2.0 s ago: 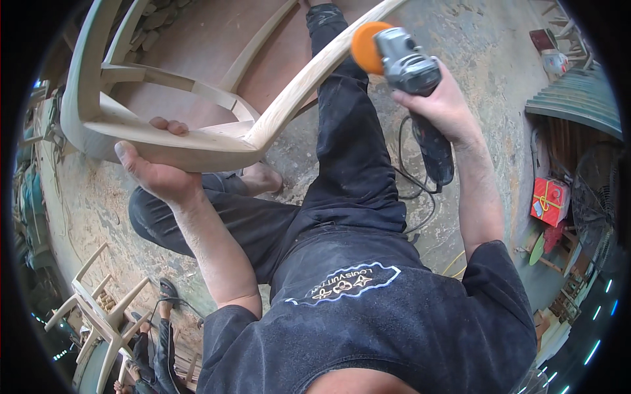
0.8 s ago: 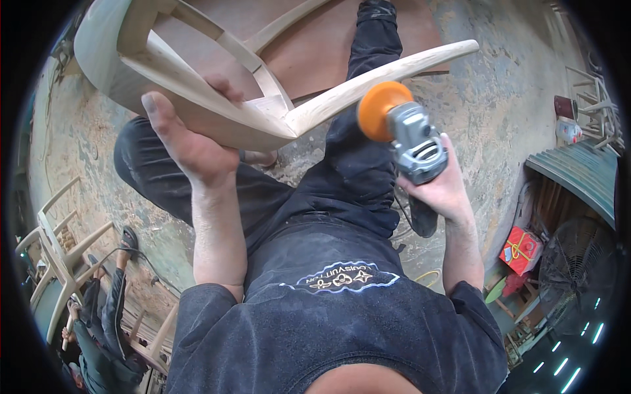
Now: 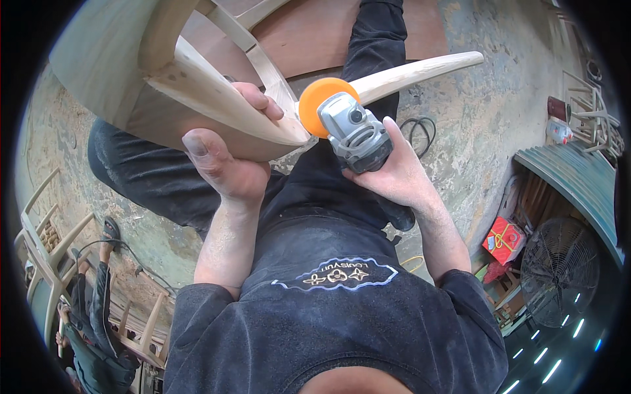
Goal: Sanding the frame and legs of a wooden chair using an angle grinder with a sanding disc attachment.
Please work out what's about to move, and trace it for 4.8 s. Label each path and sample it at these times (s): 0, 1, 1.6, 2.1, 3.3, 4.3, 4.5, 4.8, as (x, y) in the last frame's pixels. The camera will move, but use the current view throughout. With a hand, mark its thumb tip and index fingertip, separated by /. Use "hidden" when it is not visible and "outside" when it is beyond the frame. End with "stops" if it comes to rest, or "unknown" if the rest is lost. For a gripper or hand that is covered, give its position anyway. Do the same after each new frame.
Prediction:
unfinished wooden chair frame: (212, 106) (214, 109) (220, 117) (229, 121) (210, 109) (239, 139) (241, 138) (246, 136)
angle grinder with orange sanding disc: (360, 143) (395, 138) (357, 136) (427, 121) (367, 149) (364, 144) (361, 145) (364, 139)
left hand: (177, 145)/(227, 77) (182, 145)/(223, 74) (180, 155)/(231, 82) (196, 159)/(240, 91) (148, 139)/(205, 70) (227, 172)/(242, 89) (235, 176)/(243, 90) (228, 175)/(243, 92)
right hand: (345, 174)/(370, 138) (376, 163)/(400, 129) (346, 169)/(365, 129) (404, 141)/(426, 116) (358, 175)/(379, 138) (352, 172)/(375, 138) (348, 174)/(372, 138) (353, 169)/(375, 132)

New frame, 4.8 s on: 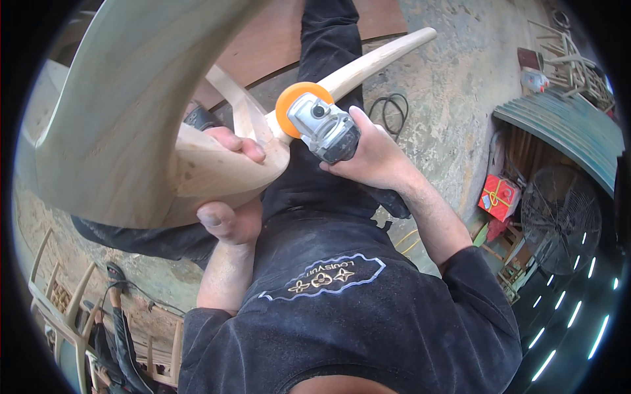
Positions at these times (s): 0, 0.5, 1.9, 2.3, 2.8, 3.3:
unfinished wooden chair frame: (207, 172) (206, 174) (205, 159) (203, 154) (206, 150) (198, 154)
angle grinder with orange sanding disc: (332, 135) (366, 122) (336, 128) (329, 128) (414, 94) (335, 122)
left hand: (198, 220)/(195, 125) (204, 220)/(197, 123) (240, 205)/(213, 137) (244, 206)/(208, 134) (248, 210)/(224, 142) (254, 211)/(232, 141)
right hand: (327, 168)/(342, 125) (351, 150)/(369, 112) (327, 158)/(345, 105) (321, 161)/(342, 103) (389, 114)/(401, 84) (322, 152)/(337, 98)

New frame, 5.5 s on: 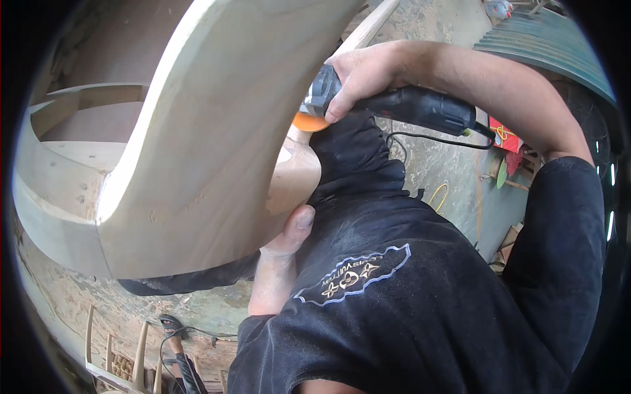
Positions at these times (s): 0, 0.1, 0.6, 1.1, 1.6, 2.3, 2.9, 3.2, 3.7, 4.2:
unfinished wooden chair frame: hidden (231, 170) (228, 168) (239, 183) (246, 180) (225, 195) (138, 158) (114, 159) (121, 120) (137, 109)
angle grinder with orange sanding disc: (375, 100) (378, 91) (405, 55) (357, 101) (393, 55) (385, 69) (443, 58) (434, 60) (516, 67) (551, 24)
right hand: (334, 122)/(326, 105) (343, 108)/(338, 93) (377, 60)/(376, 53) (360, 130)/(352, 89) (384, 78)/(380, 50) (383, 91)/(381, 61) (435, 64)/(435, 54) (424, 71)/(434, 56) (497, 64)/(520, 61) unknown

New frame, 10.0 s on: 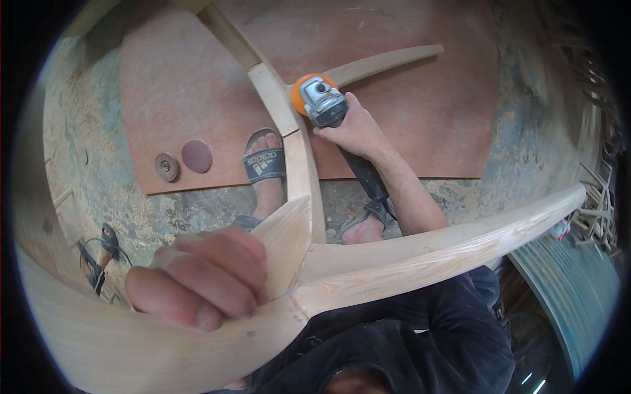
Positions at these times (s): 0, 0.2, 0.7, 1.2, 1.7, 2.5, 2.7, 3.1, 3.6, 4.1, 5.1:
unfinished wooden chair frame: (301, 187) (306, 186) (295, 190) (280, 192) (281, 191) (276, 194) (276, 192) (276, 191) (281, 191) (294, 184) (273, 191)
angle grinder with orange sanding disc: (328, 108) (360, 99) (331, 108) (331, 96) (317, 92) (348, 105) (328, 99) (325, 95) (328, 100) (403, 80) (389, 89)
left hand: (276, 393)/(200, 323) outside/(196, 319) (285, 387)/(218, 325) (247, 359)/(231, 327) (243, 349)/(240, 329) (246, 351)/(238, 330) (243, 352)/(237, 329) (240, 350)/(239, 329) (247, 352)/(236, 328) (257, 375)/(219, 327) (251, 369)/(223, 320)
right hand: (317, 131)/(338, 105) (349, 118)/(369, 97) (320, 130)/(341, 105) (316, 113)/(340, 90) (304, 113)/(330, 88) (331, 127)/(355, 106) (317, 120)/(337, 95) (312, 117)/(334, 92) (315, 119)/(337, 93) (383, 92)/(393, 76) (369, 99)/(388, 85)

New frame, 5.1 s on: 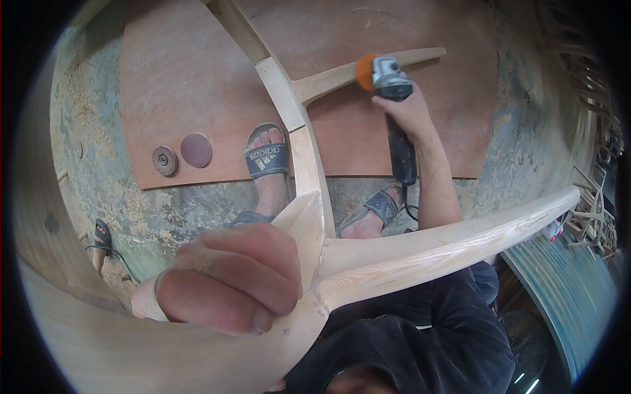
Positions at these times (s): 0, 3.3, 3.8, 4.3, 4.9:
unfinished wooden chair frame: (308, 182) hidden hidden hidden (216, 39)
angle grinder with orange sanding disc: (393, 89) (347, 111) (383, 97) (355, 102) (442, 140)
right hand: (374, 98)/(392, 86) (330, 132)/(346, 106) (368, 114)/(383, 93) (347, 121)/(363, 94) (427, 137)/(436, 134)

